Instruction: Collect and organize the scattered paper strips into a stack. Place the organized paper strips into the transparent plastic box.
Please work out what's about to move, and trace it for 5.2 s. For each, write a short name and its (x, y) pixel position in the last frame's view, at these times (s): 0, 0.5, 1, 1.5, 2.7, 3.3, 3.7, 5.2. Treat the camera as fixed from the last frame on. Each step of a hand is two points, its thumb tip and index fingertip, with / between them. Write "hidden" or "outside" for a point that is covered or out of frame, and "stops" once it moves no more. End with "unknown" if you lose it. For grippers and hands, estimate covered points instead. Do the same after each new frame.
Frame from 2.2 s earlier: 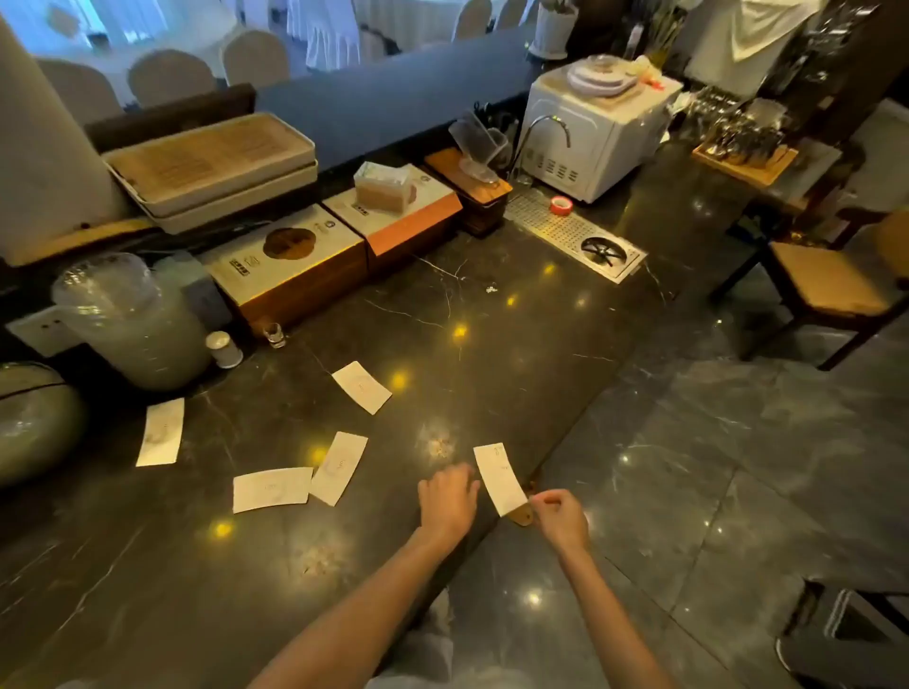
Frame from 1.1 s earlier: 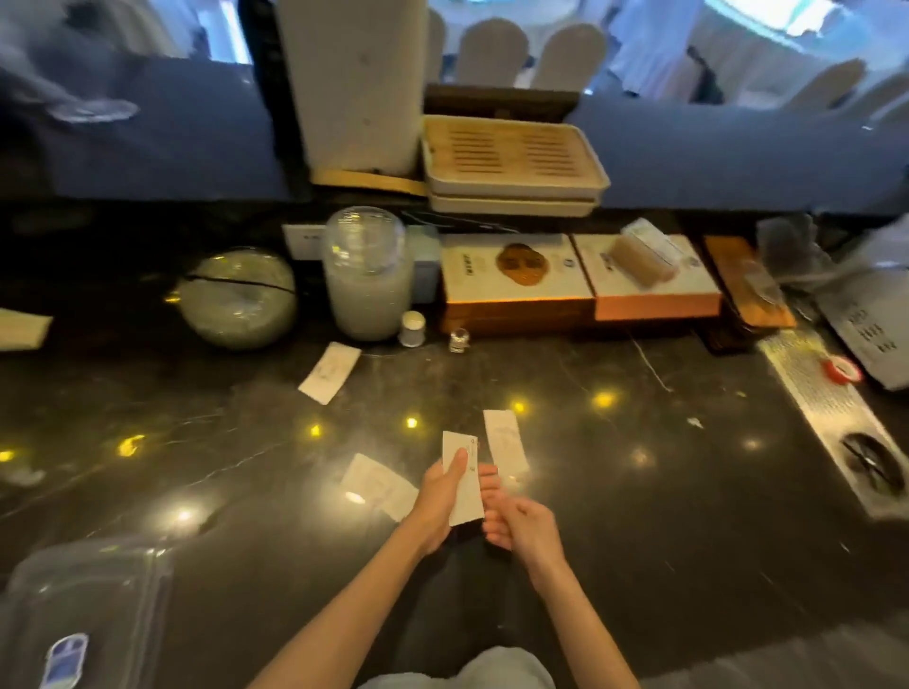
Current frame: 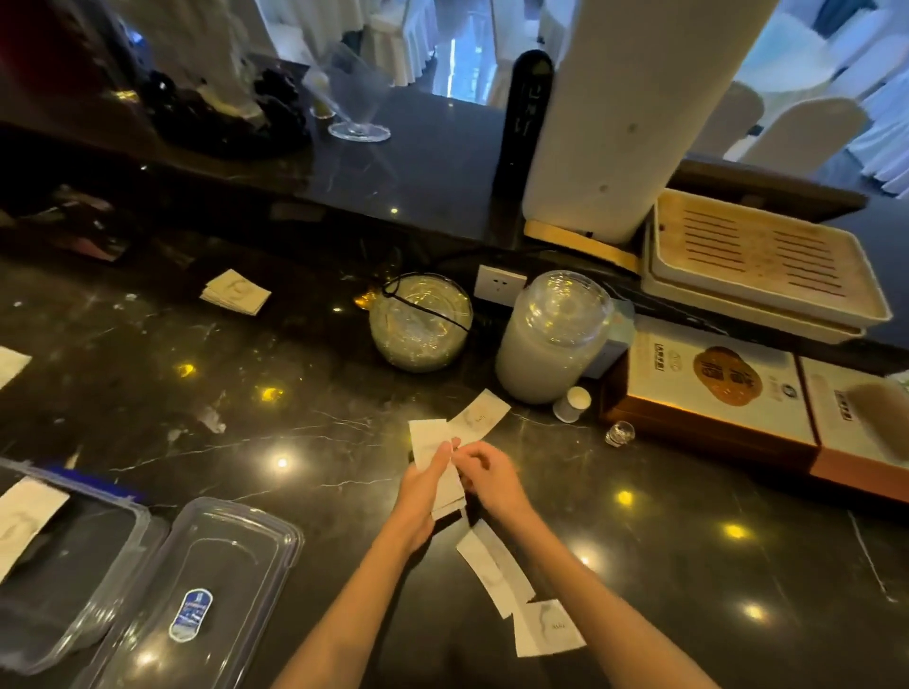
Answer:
white paper strip: (432, 469) (391, 476) (460, 505) (419, 547) (440, 591) (492, 612) (494, 657) outside
white paper strip: (477, 418) (477, 441) (463, 499) hidden hidden hidden hidden hidden
white paper strip: (548, 627) (548, 627) (548, 627) (548, 627) (547, 628) (508, 636) (499, 681) hidden
left hand: (449, 447)/(458, 447) (401, 486)/(393, 441) (464, 475)/(458, 467) (432, 523)/(434, 509) (464, 582)/(468, 556) (527, 591)/(518, 569) (524, 624)/(514, 600) outside
right hand: (456, 455)/(450, 460) (490, 425)/(483, 402) (475, 505)/(482, 510) (493, 578)/(520, 557) (566, 651)/(556, 594) (517, 614)/(517, 620) (511, 655)/(524, 677) outside

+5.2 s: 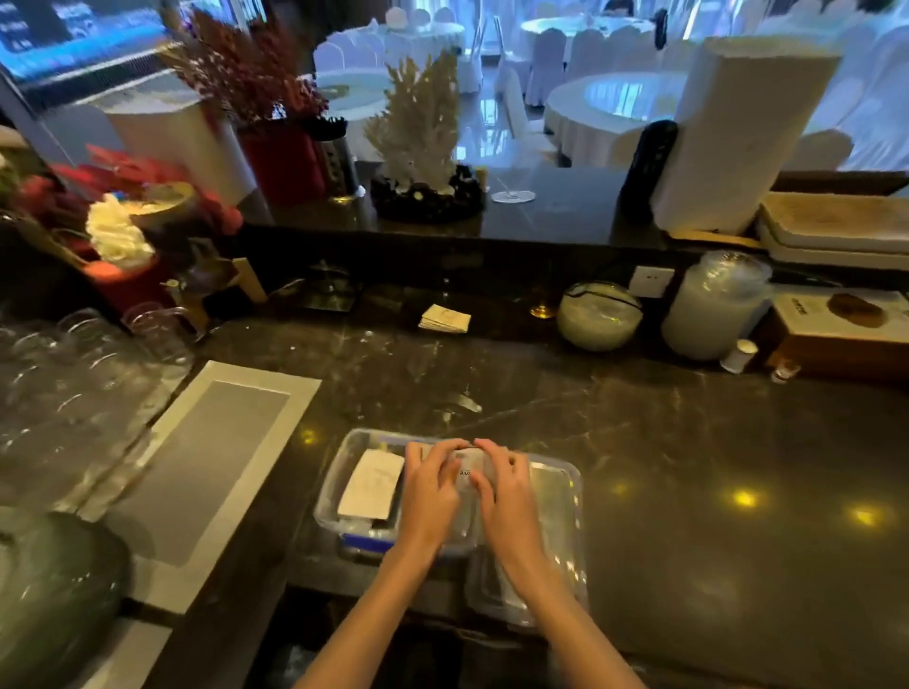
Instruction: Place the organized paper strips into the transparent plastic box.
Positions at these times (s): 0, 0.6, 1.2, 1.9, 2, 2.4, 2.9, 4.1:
white paper strip: (467, 466) (405, 365) (427, 364) (426, 363) (426, 357) (456, 306) (457, 319) (444, 346)
left hand: (455, 457)/(467, 443) (384, 383)/(397, 360) (419, 379)/(424, 351) (413, 379)/(417, 339) (413, 370)/(416, 329) (442, 298)/(434, 286) (447, 310)/(438, 301) (434, 360)/(446, 329)
right hand: (480, 470)/(473, 441) (412, 373)/(409, 347) (429, 373)/(436, 349) (435, 378)/(432, 347) (438, 373)/(434, 338) (462, 308)/(475, 297) (463, 319)/(476, 315) (451, 361)/(457, 330)

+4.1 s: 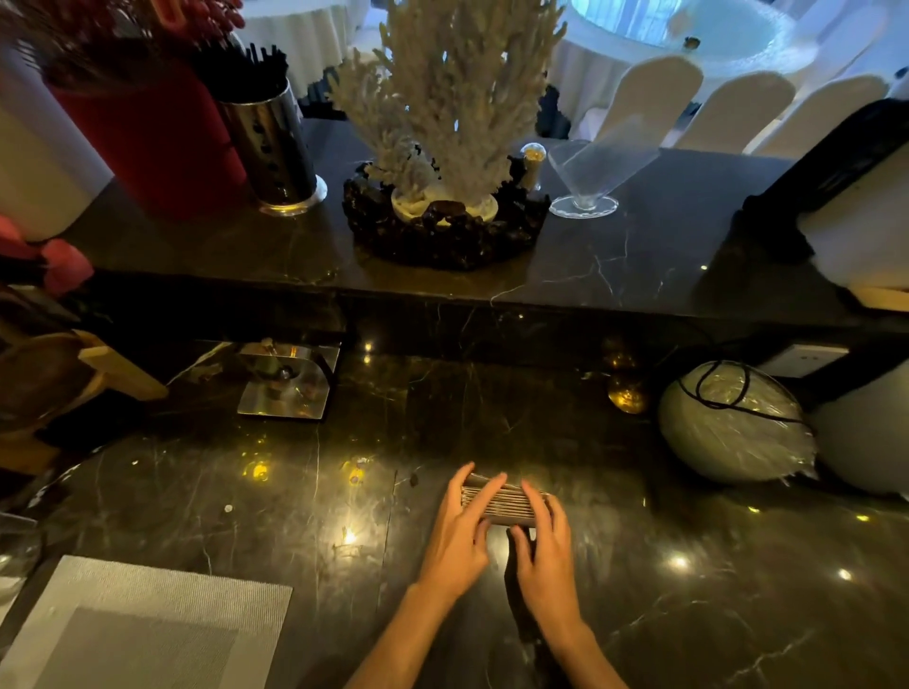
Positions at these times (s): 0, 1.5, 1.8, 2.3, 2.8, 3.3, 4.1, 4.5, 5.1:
white paper strip: (501, 503) (502, 513) (493, 535) outside outside outside outside outside outside
left hand: (483, 523)/(504, 474) (481, 532)/(497, 495) (491, 550)/(466, 478) outside/(486, 667) outside outside outside outside outside
right hand: (516, 530)/(525, 482) (506, 536)/(517, 497) (502, 561)/(515, 509) outside outside outside outside outside outside

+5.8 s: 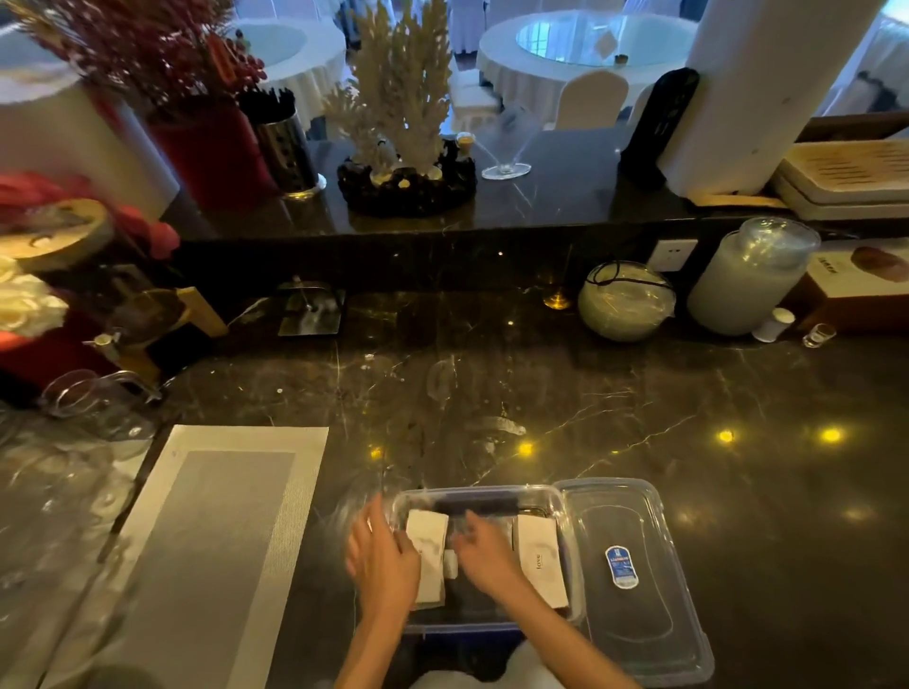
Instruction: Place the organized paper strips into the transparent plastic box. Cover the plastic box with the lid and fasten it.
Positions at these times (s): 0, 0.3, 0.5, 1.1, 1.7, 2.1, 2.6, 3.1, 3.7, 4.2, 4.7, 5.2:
clear plastic lid with blue label: (625, 568) (625, 568) (625, 568) (625, 568) (621, 569) (616, 569) (655, 462) (464, 494) (487, 545) stops
left hand: (404, 534)/(386, 496) (398, 533)/(391, 501) (393, 534)/(390, 503) (415, 504)/(402, 472) (601, 469)/(602, 453) (608, 496)/(607, 479) (615, 395)/(607, 378) (373, 503)/(373, 497) (391, 547)/(392, 538) (393, 556)/(383, 536) (395, 561)/(384, 540) (401, 562)/(389, 546)
right hand: (450, 532)/(452, 519) (435, 529)/(440, 517) (428, 533)/(433, 520) (494, 510)/(483, 500) (720, 646)/(707, 671) (679, 680)/outside (725, 536)/(708, 528) (548, 489)/(532, 498) (578, 546)/(559, 536) (566, 552)/(562, 532) (564, 575)/(570, 530) (566, 563)/(579, 527)

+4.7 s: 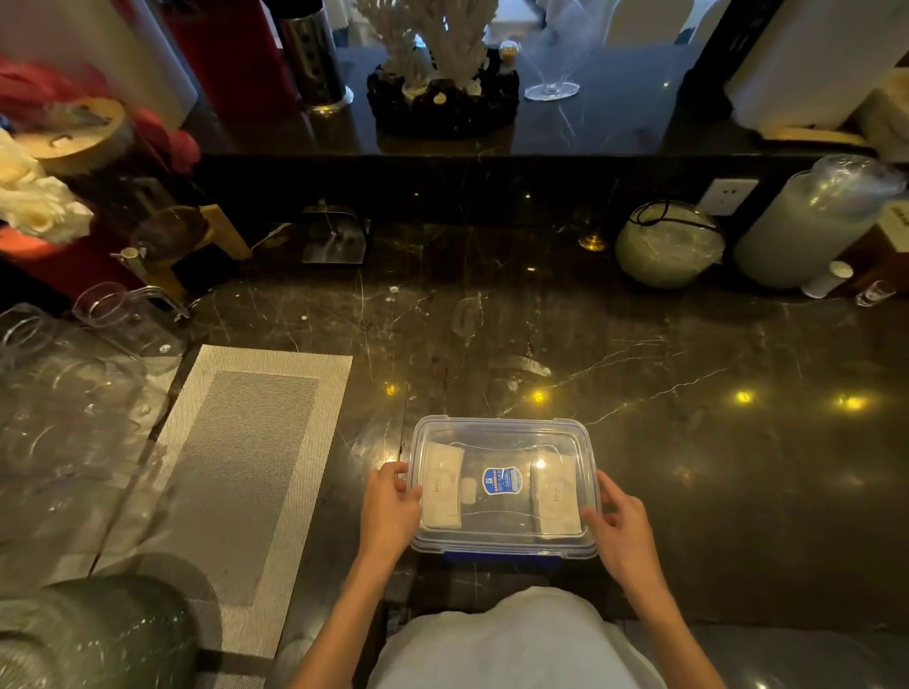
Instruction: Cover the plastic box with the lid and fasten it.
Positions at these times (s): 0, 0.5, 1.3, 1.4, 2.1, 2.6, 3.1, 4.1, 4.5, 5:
left hand: (418, 484)/(407, 465) (423, 485)/(412, 470) (489, 442)/(473, 408) (489, 442)/(477, 413) (492, 434)/(491, 412) (491, 433)/(492, 414) (491, 433)/(492, 416) (478, 426)/(463, 385) (440, 426)/(420, 399) (433, 492)/(411, 465)
right hand: (583, 508)/(591, 468) (585, 498)/(601, 465) (489, 547)/(488, 511) (488, 548)/(488, 514) (489, 561)/(492, 528) (513, 597)/(499, 522) (509, 608)/(497, 529) (516, 546)/(508, 510) (596, 513)/(601, 491) (582, 480)/(593, 452)

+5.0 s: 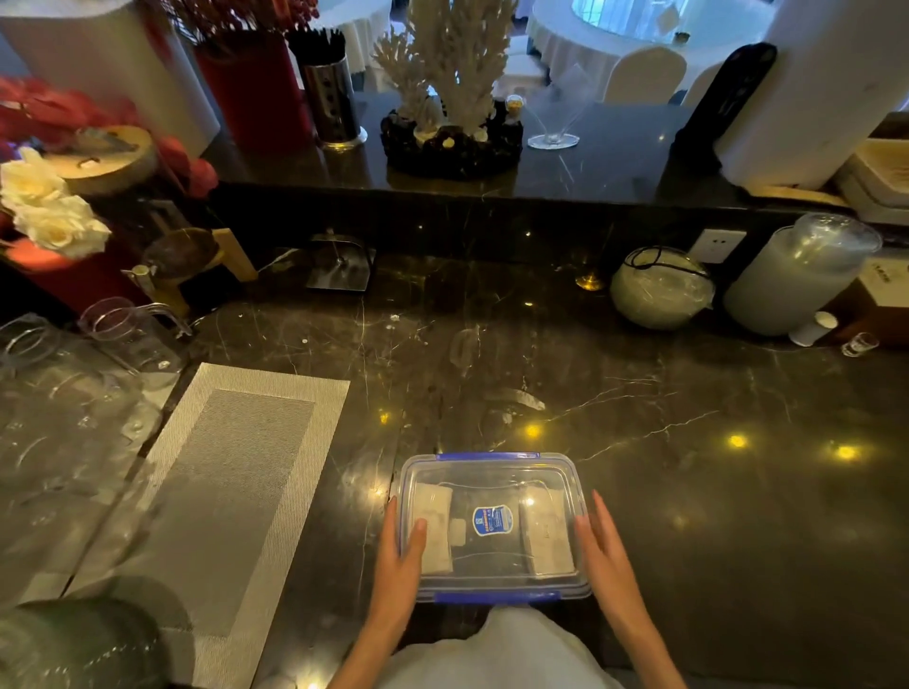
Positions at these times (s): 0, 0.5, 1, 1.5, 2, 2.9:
white paper strip: (547, 531) (540, 466) (541, 418) (542, 323) (537, 272) (538, 271)
stack of white paper strips: (430, 527) (440, 451) (444, 413) (459, 317) (461, 270) (462, 267)
clear plastic lid with blue label: (493, 520) (493, 449) (498, 410) (504, 311) (503, 262) (504, 259)
clear plastic box with blue latches: (493, 530) (493, 461) (498, 422) (504, 324) (503, 275) (503, 270)
left hand: (423, 523)/(403, 494) (447, 457)/(431, 413) (477, 480)/(474, 435) (485, 357)/(485, 323) (488, 306)/(486, 273) (488, 300)/(485, 271)
right hand: (574, 516)/(585, 489) (549, 463)/(574, 426) (519, 470)/(529, 429) (519, 365)/(530, 330) (519, 305)/(527, 277) (517, 300)/(528, 271)

